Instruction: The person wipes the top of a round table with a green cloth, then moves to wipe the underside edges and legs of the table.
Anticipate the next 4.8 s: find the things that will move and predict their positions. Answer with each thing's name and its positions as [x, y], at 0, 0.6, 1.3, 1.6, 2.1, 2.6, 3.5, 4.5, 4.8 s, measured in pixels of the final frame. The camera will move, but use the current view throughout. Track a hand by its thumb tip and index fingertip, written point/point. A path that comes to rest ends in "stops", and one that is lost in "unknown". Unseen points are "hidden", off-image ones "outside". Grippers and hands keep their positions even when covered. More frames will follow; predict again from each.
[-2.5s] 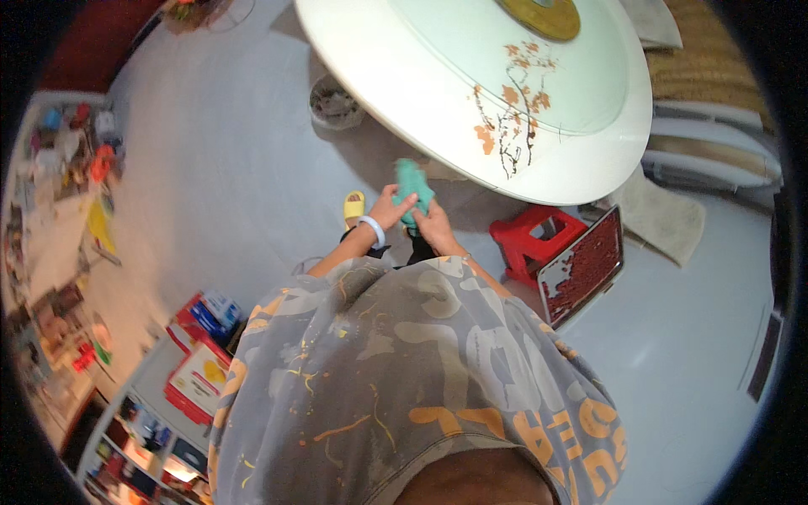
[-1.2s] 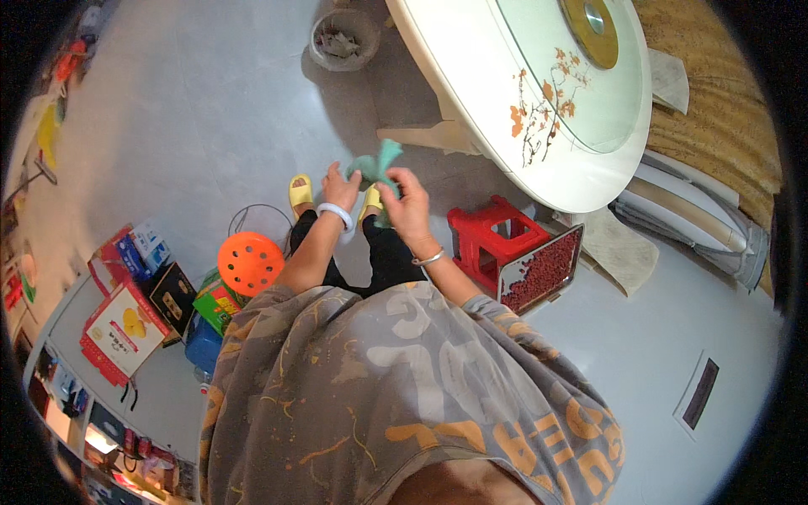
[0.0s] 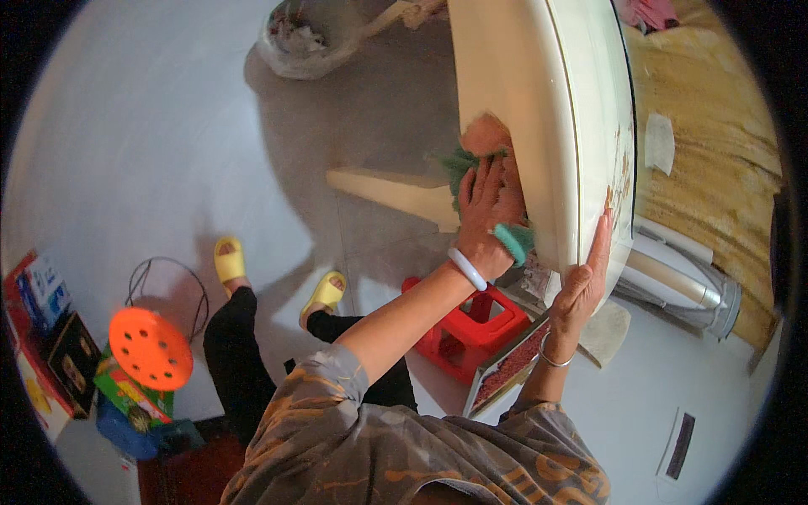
green and pink cleaning cloth: [486, 177] [433, 205] [485, 203] [483, 190] [511, 237] [498, 234] [509, 237] [493, 203] [498, 233]
left hand: [531, 220]/[525, 170] [452, 233]/[458, 197] [503, 228]/[528, 198] [515, 237]/[532, 229] [517, 229]/[539, 218] [488, 234]/[510, 230] [508, 233]/[543, 218] [586, 262]/[628, 190] [577, 260]/[623, 219]
right hand: [590, 265]/[607, 214] [597, 275]/[607, 229] [581, 241]/[598, 214] [580, 245]/[589, 228] [588, 284]/[600, 268] [585, 279]/[597, 272] [583, 298]/[595, 280] [556, 191]/[553, 164] [530, 214]/[535, 189]

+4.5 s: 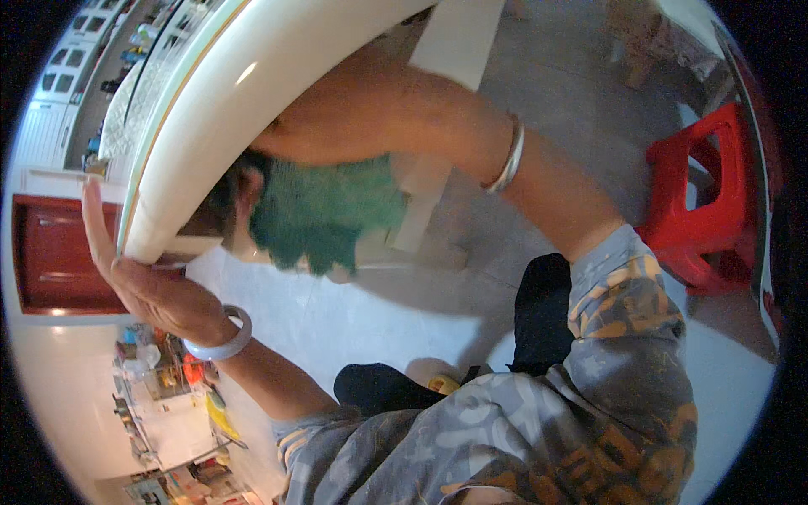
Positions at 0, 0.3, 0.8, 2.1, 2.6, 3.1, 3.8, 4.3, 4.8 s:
green and pink cleaning cloth: [322, 202] [334, 223] [309, 227] [231, 166] [278, 165] [218, 144] [401, 259] [391, 254] [414, 248]
left hand: [105, 267]/[89, 189] [121, 264]/[86, 192] [397, 314]/[342, 266] [221, 161]/[189, 144] [277, 173]/[248, 137] [204, 144]/[196, 146] [431, 247]/[397, 229] [435, 248]/[402, 222] [458, 242]/[440, 216]
right hand: [243, 125]/[261, 102] [264, 183]/[262, 153] [361, 259]/[335, 244] [204, 146]/[141, 53] [308, 213]/[288, 180] [280, 226]/[268, 218] [400, 261]/[400, 235] [405, 255]/[417, 200] [403, 269]/[414, 207]

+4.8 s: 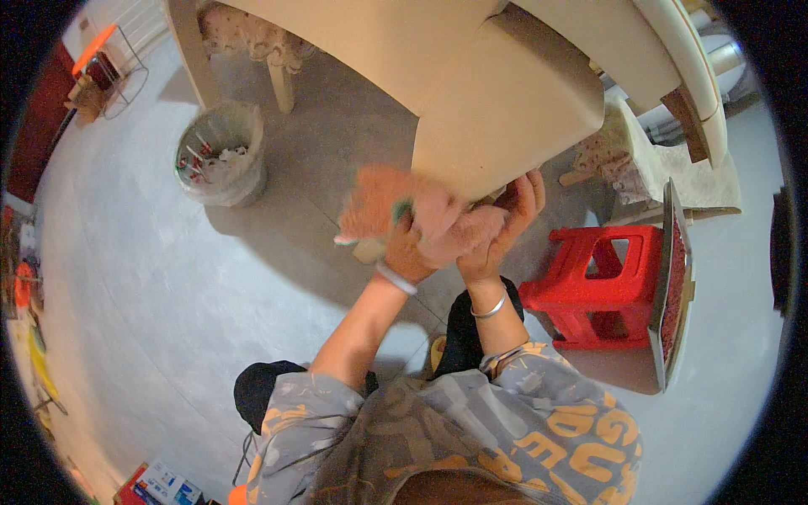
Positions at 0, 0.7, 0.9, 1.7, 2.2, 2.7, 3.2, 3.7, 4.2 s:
green and pink cleaning cloth: [414, 215] [416, 221] [462, 135] [416, 196] [380, 229] [370, 233] [386, 210] [360, 230] [495, 232]
left hand: [467, 228]/[466, 196] [462, 230]/[462, 199] [501, 201]/[505, 165] [460, 201]/[428, 156] [401, 214]/[404, 191] [402, 239]/[410, 201] [397, 210]/[394, 201] [378, 263]/[366, 246] [525, 258]/[547, 218]
right hand: [487, 222]/[526, 173] [488, 229]/[519, 172] [500, 226]/[529, 172] [475, 217]/[530, 165] [458, 209]/[523, 167] [461, 211]/[520, 167] [463, 218]/[509, 175] [415, 284]/[415, 272] [493, 249]/[481, 229]

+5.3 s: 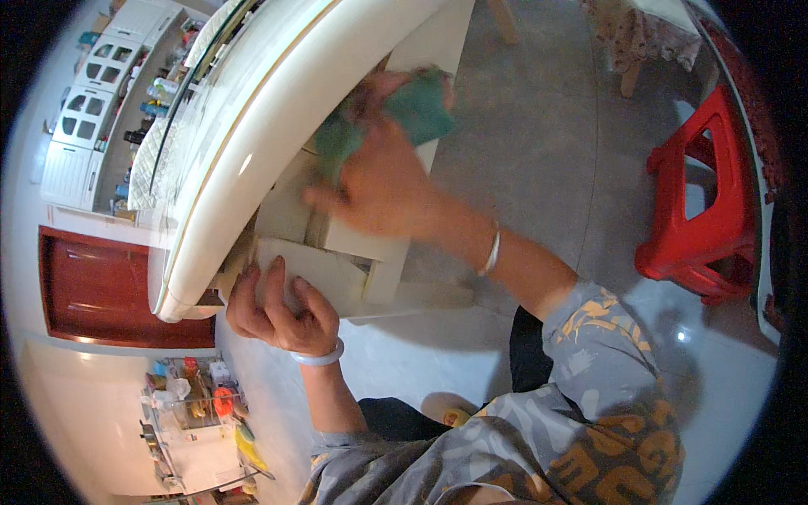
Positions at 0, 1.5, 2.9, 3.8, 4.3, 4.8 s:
green and pink cleaning cloth: [385, 116] [404, 80] hidden hidden [469, 40] [488, 12]
left hand: [293, 284]/[269, 266] [385, 149]/[362, 90] [395, 194]/[361, 115] [408, 202]/[360, 134] [406, 197]/[347, 111] [418, 187]/[361, 97]
right hand: [315, 195]/[322, 157] [390, 119]/[397, 107] outside outside outside outside/[449, 11]

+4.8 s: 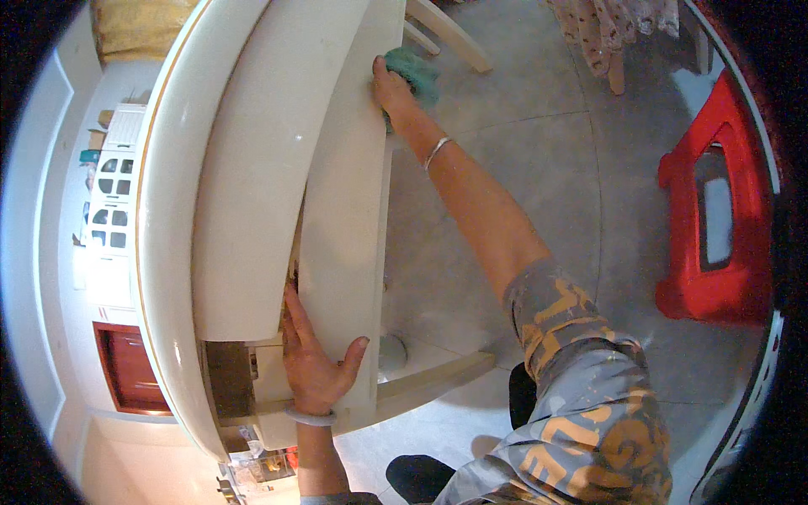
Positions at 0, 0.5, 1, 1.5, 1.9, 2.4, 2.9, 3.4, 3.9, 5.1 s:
green and pink cleaning cloth: [412, 76] [405, 70] [383, 239] [407, 233] [380, 342] [399, 359] [301, 399] [288, 394] [247, 342] [272, 293]
left hand: [360, 340]/[283, 288] [363, 351]/[288, 295] [364, 337]/[292, 292] [347, 320]/[281, 281] [327, 342]/[266, 306] [315, 433]/[284, 428] [285, 434]/[258, 427] [279, 427]/[264, 404] [282, 428]/[265, 408] [290, 422]/[266, 413]
right hand: [374, 69]/[374, 90] [338, 86]/[358, 94] [338, 247]/[345, 226] [382, 239]/[362, 248] [379, 302]/[352, 300] [369, 399]/[375, 384] [285, 437]/[294, 415] [275, 422]/[294, 390] [240, 375]/[273, 341] [224, 287]/[202, 277]

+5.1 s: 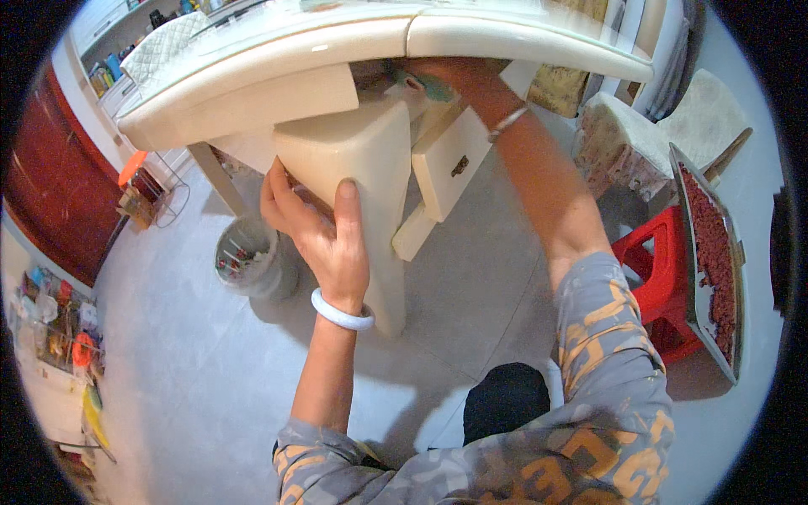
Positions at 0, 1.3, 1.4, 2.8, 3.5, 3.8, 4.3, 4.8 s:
green and pink cleaning cloth: [417, 83] [400, 287] [394, 279] [339, 260] [416, 323] [405, 322] [397, 297] [401, 333]
left hand: [349, 183]/[278, 158] [320, 258]/[315, 226] [320, 259]/[314, 227] [349, 260]/[304, 227] [348, 259]/[312, 225] [336, 257]/[315, 222] [311, 283]/[311, 249] [385, 339]/[401, 328]
right hand: [393, 34]/[389, 9] [384, 317]/[382, 280] [380, 313]/[378, 272] [351, 259]/[331, 276] [391, 339]/[394, 336] [395, 332]/[401, 329] [389, 312]/[395, 309] [406, 348]/[408, 346]

